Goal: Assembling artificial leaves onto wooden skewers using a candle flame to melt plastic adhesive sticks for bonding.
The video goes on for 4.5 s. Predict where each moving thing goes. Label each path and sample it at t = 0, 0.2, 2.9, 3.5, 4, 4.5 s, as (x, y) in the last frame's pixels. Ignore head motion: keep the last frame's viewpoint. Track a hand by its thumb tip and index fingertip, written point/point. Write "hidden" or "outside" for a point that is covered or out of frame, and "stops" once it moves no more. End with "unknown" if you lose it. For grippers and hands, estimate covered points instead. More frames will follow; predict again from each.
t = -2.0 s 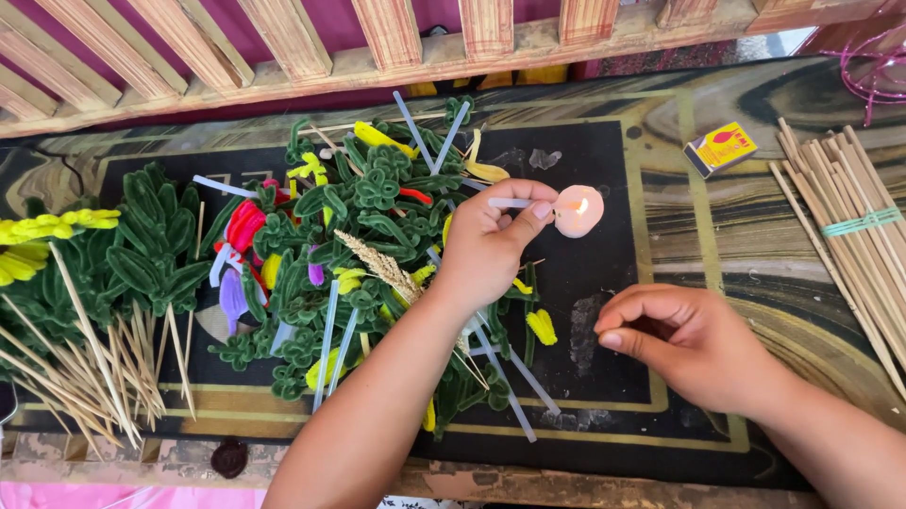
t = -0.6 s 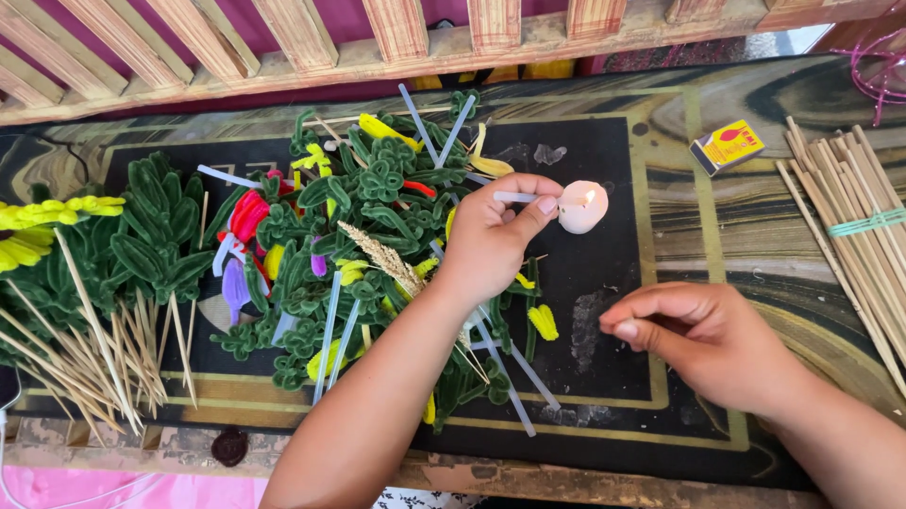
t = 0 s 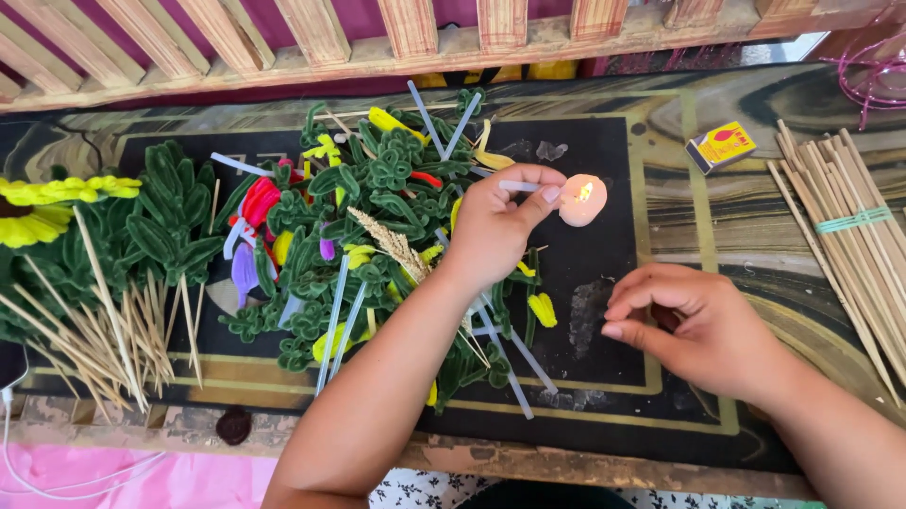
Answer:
translucent glue stick: (539, 188) (534, 178) (353, 322) (546, 176) (556, 179) (608, 240)
wooden skewer: (834, 281) (834, 281) (901, 318) (676, 276) (676, 277) (664, 274)
left hand: (556, 191)/(563, 181) (545, 180)/(553, 167) (368, 327)/(375, 305) (565, 180)/(571, 173) (574, 180)/(580, 177) (633, 250)/(642, 237)
right hand: (609, 328)/(608, 323) (617, 316)/(605, 320) (898, 222)/(904, 235) (682, 271)/(659, 231) (684, 277)/(660, 237) (673, 285)/(655, 265)

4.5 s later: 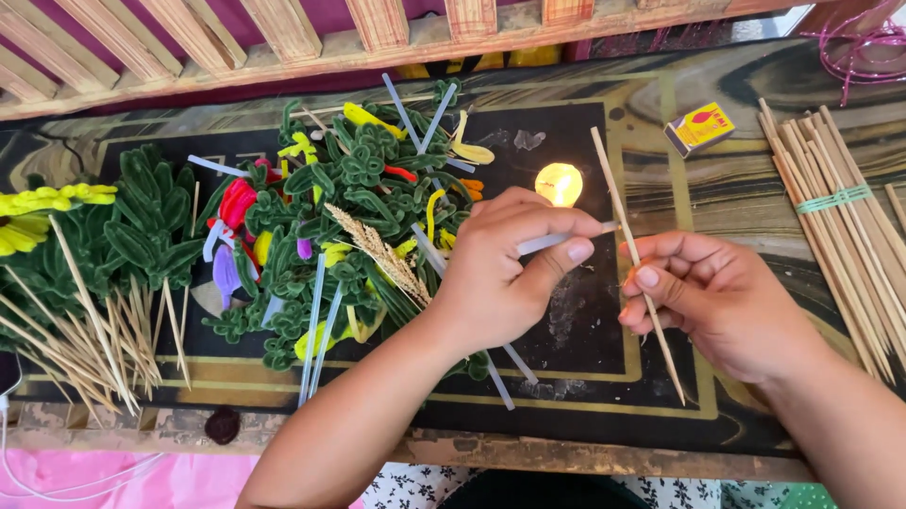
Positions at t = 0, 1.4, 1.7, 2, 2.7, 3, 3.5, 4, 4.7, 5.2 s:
translucent glue stick: (563, 238) (573, 263) (569, 268) (497, 296) (373, 324) (324, 347) (26, 345) (109, 327) outside (82, 388)
wooden skewer: (638, 266) (635, 270) (632, 272) (641, 279) (623, 275) (627, 271) (604, 261) (359, 242) (437, 265) (462, 281)
long green pipe-cleaner leaf: hidden (400, 321) (400, 321) (397, 314) (393, 303) (385, 296) (231, 283) (252, 312) (267, 354) (345, 311)
left hand: (588, 247)/(597, 233) (592, 273)/(598, 261) (582, 273)/(584, 271) (510, 281)/(514, 273) (424, 326)/(392, 336) (368, 344)/(345, 357) (144, 302)/(72, 358) (243, 322)/(142, 351) (216, 437)/(54, 504) (264, 371)/(116, 438)
right hand: (641, 278)/(625, 258) (640, 289)/(626, 270) (639, 296)/(627, 277) (654, 319)/(636, 295) (635, 307)/(618, 284) (641, 306)/(621, 281) (614, 288)/(601, 275) (360, 262)/(362, 264) (456, 296)/(436, 261) (489, 306)/(474, 282)

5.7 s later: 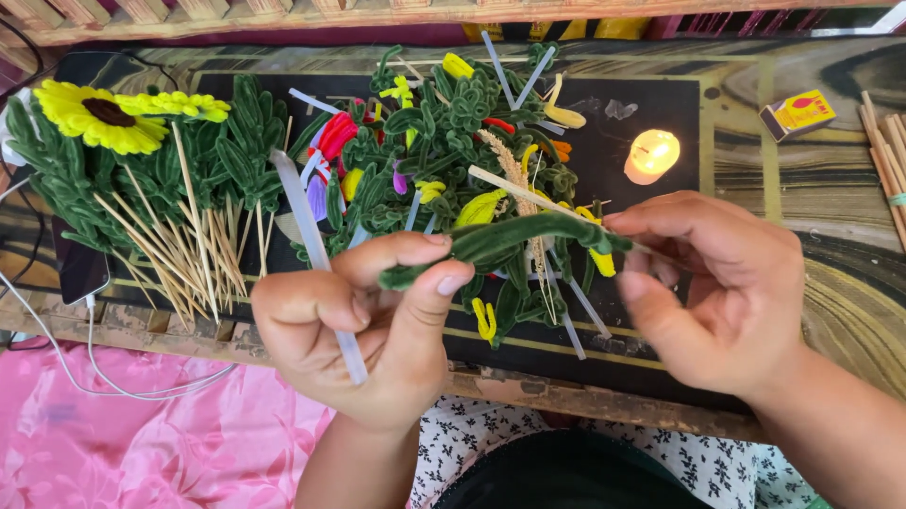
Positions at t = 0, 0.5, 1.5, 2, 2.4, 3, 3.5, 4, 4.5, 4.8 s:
translucent glue stick: (320, 266) (357, 259) (471, 132) (617, 117) (620, 147) (626, 155) stops
wooden skewer: (587, 222) (605, 243) (741, 189) (762, 180) (765, 198) (763, 202) stops
long green pipe-cleaner leaf: (503, 235) (524, 257) (706, 103) (761, 89) (754, 95) stops
left hand: (458, 274)/(348, 308) (476, 284)/(375, 302) (576, 160)/(506, 170) (600, 114)/(635, 100) (639, 142)/(646, 148) (641, 161)/(648, 148) stops
right hand: (627, 275)/(613, 233) (629, 259)/(649, 260) (749, 210)/(762, 189) (783, 211)/(781, 181) (775, 212)/(775, 186) (771, 214)/(772, 189) stops

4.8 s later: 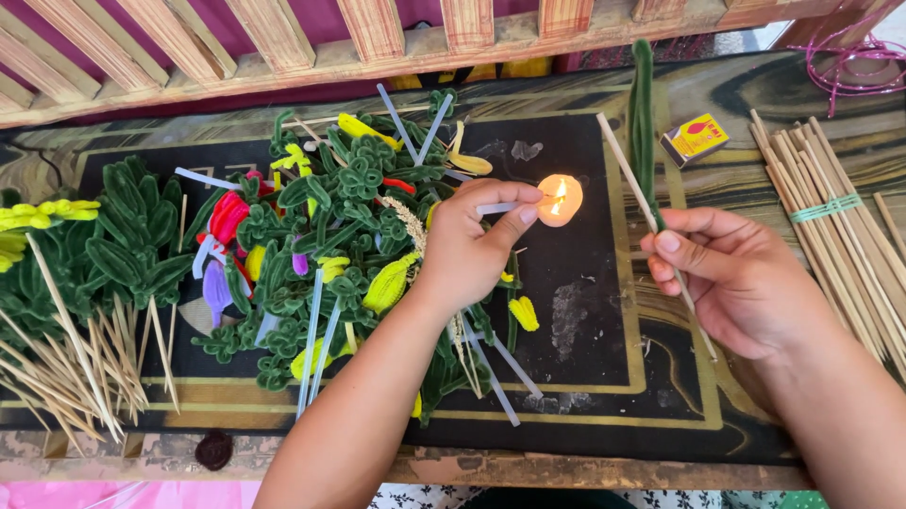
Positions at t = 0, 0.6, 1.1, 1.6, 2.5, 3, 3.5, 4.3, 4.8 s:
translucent glue stick: (518, 205) (571, 279) (579, 284) (579, 273) (340, 265) (336, 348) (407, 332) (322, 340) (353, 222)
wooden skewer: (657, 236) (634, 261) (633, 261) (638, 259) (670, 243) stops
long green pipe-cleaner leaf: (641, 131) (610, 158) (607, 157) (607, 155) (654, 130) (646, 127) (654, 128) (645, 133) (649, 135)
green pipe-cleaner leaf: hidden hidden hidden hidden hidden (426, 377) (405, 345) (365, 284) hidden
left hand: (532, 209)/(539, 198) (588, 280)/(601, 272) (595, 288)/(608, 279) (589, 279)/(594, 265) (387, 280)/(390, 276) (367, 355)/(370, 360) (427, 347)/(425, 347) (354, 350)/(337, 361) (396, 278)/(367, 239)
right hand: (666, 247)/(665, 223) (648, 274)/(642, 247) (646, 276)/(637, 250) (656, 277)/(648, 250) (691, 271)/(692, 245) (681, 266)/(679, 242) stops

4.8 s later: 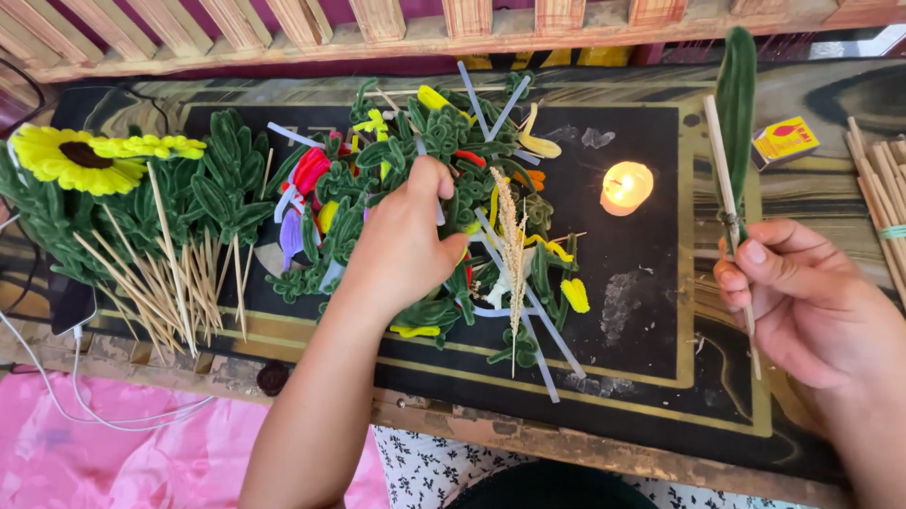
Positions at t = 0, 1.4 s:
translucent glue stick: (429, 181) (345, 165)
wooden skewer: (735, 238) (628, 248)
long green pipe-cleaner leaf: (735, 124) (598, 127)
left hand: (460, 239)/(440, 198) (372, 205)/(363, 181)
right hand: (750, 260)/(754, 236) (639, 256)/(639, 237)

